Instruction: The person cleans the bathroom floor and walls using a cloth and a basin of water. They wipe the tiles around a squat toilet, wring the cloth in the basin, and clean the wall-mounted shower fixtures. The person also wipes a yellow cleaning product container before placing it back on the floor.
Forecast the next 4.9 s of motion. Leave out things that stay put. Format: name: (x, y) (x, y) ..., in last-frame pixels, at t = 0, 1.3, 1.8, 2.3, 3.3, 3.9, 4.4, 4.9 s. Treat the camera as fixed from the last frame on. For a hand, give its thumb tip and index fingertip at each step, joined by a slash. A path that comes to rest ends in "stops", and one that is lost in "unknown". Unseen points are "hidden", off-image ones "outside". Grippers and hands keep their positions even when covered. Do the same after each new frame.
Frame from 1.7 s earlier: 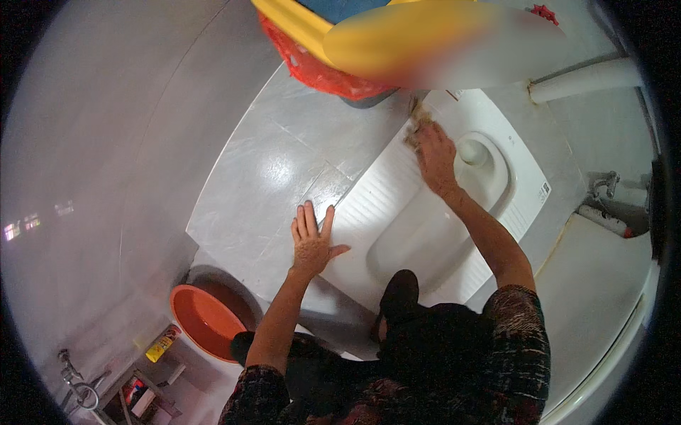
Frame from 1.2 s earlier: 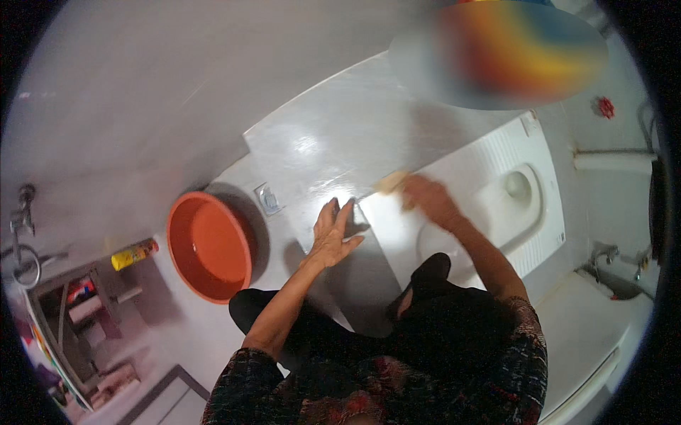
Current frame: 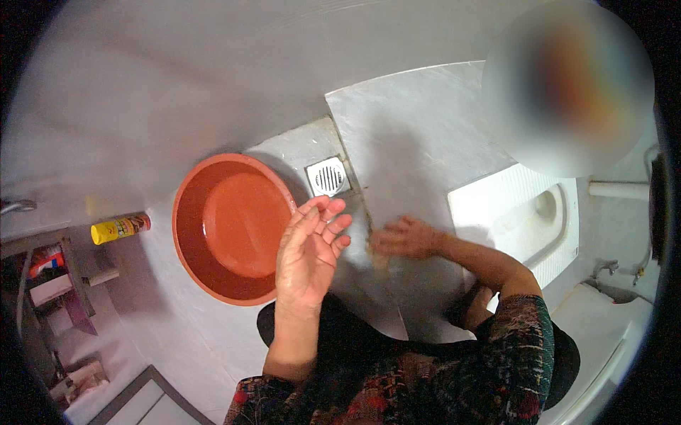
beige cleaning cloth: (379, 252) (461, 162) (386, 240) (345, 101) (391, 200) (474, 281) (444, 234) (446, 262)
left hand: (309, 213)/(323, 201) (329, 204)/(345, 194) (328, 200)/(342, 193) (296, 226)/(310, 215) (381, 313)/(379, 307) (381, 366)/(379, 361) (371, 340)/(370, 333) (365, 311)/(373, 304)
right hand: (394, 250)/(375, 249) (468, 177)/(474, 157) (402, 253)/(387, 242) (350, 119)/(344, 99) (397, 232)/(393, 206) (457, 294)/(480, 285) (419, 251)/(433, 234) (430, 290)/(443, 271)

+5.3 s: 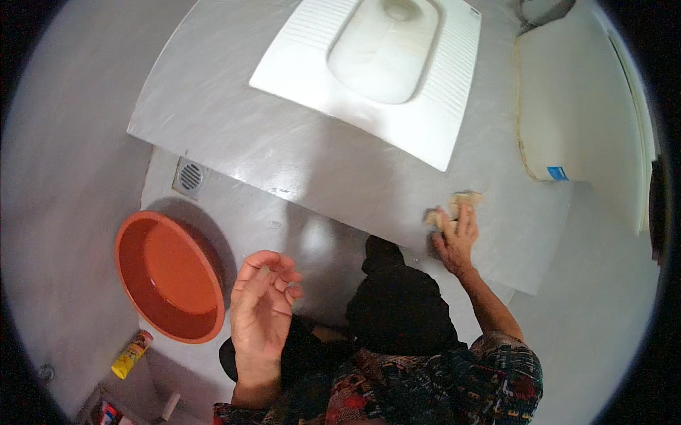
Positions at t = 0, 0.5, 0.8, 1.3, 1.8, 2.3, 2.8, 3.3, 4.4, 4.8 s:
beige cleaning cloth: (451, 209) (220, 142) (190, 138) (319, 186) (179, 145) (270, 180) (353, 207) (224, 157) (201, 128) (197, 156)
left hand: (260, 270)/(271, 257) (245, 306)/(253, 288) (232, 305)/(240, 287) (236, 318)/(245, 303) (203, 337)/(207, 323) (200, 345)/(207, 331) (216, 357)/(218, 344) (220, 349)/(226, 335) (227, 354)/(233, 342) (218, 333)/(226, 320)
right hand: (436, 234)/(441, 212) (232, 175)/(211, 158) (220, 165)/(215, 156) (335, 212)/(328, 205) (207, 167)/(192, 156) (299, 201)/(283, 190) (371, 232)/(373, 225) (239, 176)/(228, 173) (203, 121)/(202, 119) (202, 150)/(193, 148)

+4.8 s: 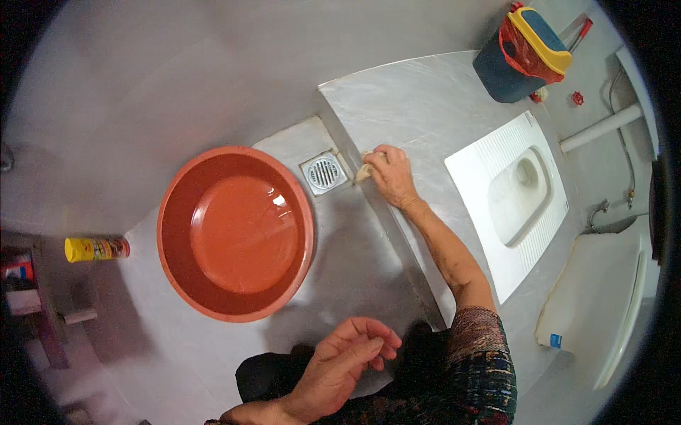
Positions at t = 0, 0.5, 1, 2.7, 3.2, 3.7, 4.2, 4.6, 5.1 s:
beige cleaning cloth: (366, 169) (445, 131) (459, 207) (505, 311) (533, 320) (483, 322) (509, 373) (502, 344) (396, 276)
left hand: (371, 341)/(382, 331) (352, 320)/(361, 313) (391, 332)/(397, 325) (440, 320)/(442, 320) (422, 319)/(424, 318) (432, 320)/(435, 319) (421, 316)/(425, 314) (418, 318)/(423, 318) (399, 326)/(409, 320)
right hand: (374, 169)/(369, 160) (451, 131)/(452, 122) (462, 217)/(463, 200) (502, 323)/(511, 310) (522, 323)/(535, 318) (477, 337)/(492, 321) (504, 371)/(513, 371) (489, 347)/(504, 344) (408, 292)/(404, 285)

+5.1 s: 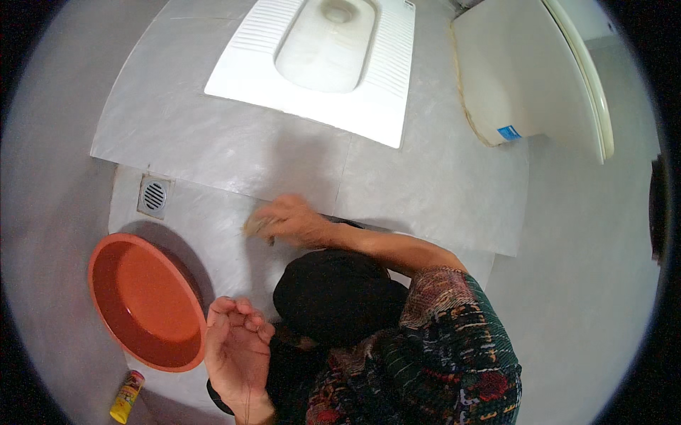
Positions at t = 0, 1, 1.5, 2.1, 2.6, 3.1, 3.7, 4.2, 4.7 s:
beige cleaning cloth: (259, 226) (463, 217) (246, 192) (143, 348) (160, 322) (165, 330) (166, 335) (158, 325) (163, 327)
left hand: (216, 319)/(227, 302) (255, 314)/(264, 299) (238, 371)/(248, 355) (164, 374)/(163, 369) (175, 331)/(174, 329) (174, 329)/(179, 322) (157, 333)/(160, 324) (167, 340)/(175, 325) (153, 323)/(153, 310)
right hand: (273, 234)/(260, 234) (451, 226)/(467, 211) (274, 200)/(243, 185) (148, 277)/(149, 273) (157, 298)/(149, 293) (177, 319)/(168, 315) (168, 324)/(169, 317) (155, 304)/(150, 298) (149, 324)/(153, 318)

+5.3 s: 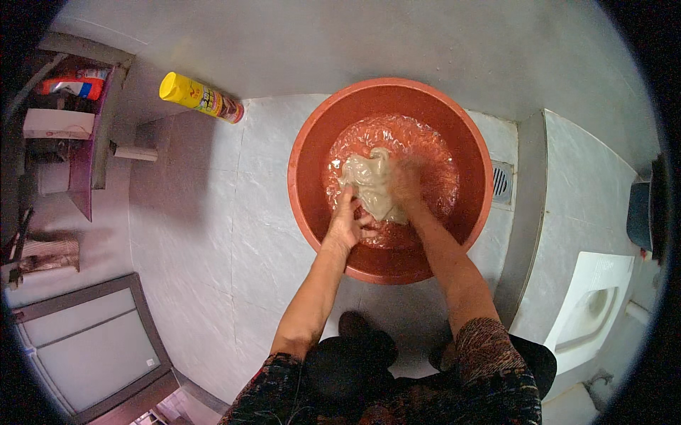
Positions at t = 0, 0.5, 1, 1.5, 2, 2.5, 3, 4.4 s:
beige cleaning cloth: (373, 184) (365, 219) (351, 182) (367, 179) (382, 176) (362, 200) (371, 217) (392, 194)
left hand: (346, 183)/(351, 189) (353, 178)/(372, 183) (334, 181)/(356, 190) (350, 181)/(365, 184) (332, 188)/(340, 194) (340, 193)/(356, 199) (353, 175)/(384, 179) (400, 200)/(385, 191)
right hand: (384, 173)/(389, 162) (349, 171)/(358, 172) (342, 205)/(339, 197) (335, 186)/(343, 188) (401, 168)/(408, 147) (325, 239)/(330, 234) (368, 187)/(361, 184) (391, 153)/(390, 166)

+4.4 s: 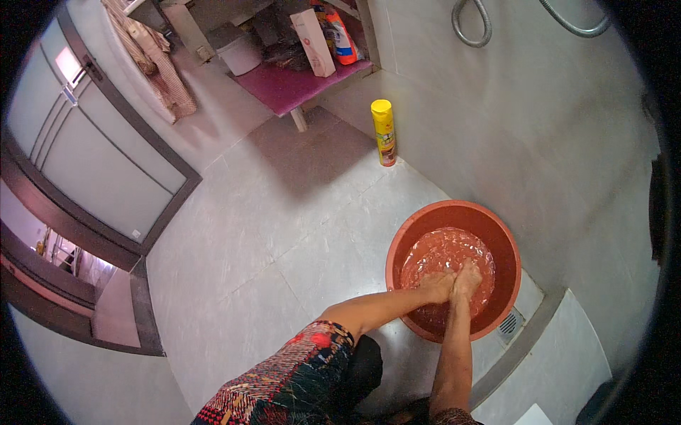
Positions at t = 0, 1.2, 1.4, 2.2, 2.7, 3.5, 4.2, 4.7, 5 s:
beige cleaning cloth: (454, 278) (454, 292) (466, 287) (450, 275) (423, 337) (467, 349) (521, 285) (523, 250) (525, 270)
orange plastic basin: (453, 270) (453, 270) (453, 270) (453, 270) (448, 272) (435, 265) (415, 255) (436, 249) (436, 249)
left hand: (453, 289)/(447, 278) (448, 297)/(443, 296) (460, 293)/(460, 278) (428, 235)/(426, 235) (402, 286)/(405, 291) (380, 275)/(386, 271) (351, 226)/(343, 215) (507, 241)/(515, 205) (510, 241)/(511, 229)
right hand: (468, 258)/(462, 265) (477, 267)/(466, 274) (487, 268)/(479, 269) (446, 278)/(457, 263) (430, 340)/(427, 327) (471, 344)/(471, 343) (552, 278)/(545, 285) (553, 238)/(547, 231) (546, 250)/(539, 239)

